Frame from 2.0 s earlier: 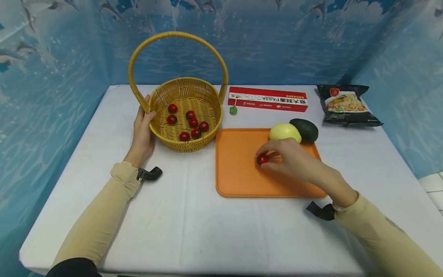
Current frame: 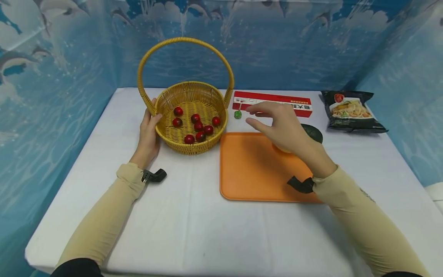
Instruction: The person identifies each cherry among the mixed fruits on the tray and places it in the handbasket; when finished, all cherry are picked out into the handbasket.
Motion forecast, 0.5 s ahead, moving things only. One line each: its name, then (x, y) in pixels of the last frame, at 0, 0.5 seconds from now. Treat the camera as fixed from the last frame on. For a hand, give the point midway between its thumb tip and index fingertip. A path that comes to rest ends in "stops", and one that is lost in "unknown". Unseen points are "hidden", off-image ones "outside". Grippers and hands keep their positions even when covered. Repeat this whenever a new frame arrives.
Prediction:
right hand: (253, 117) (305, 119)

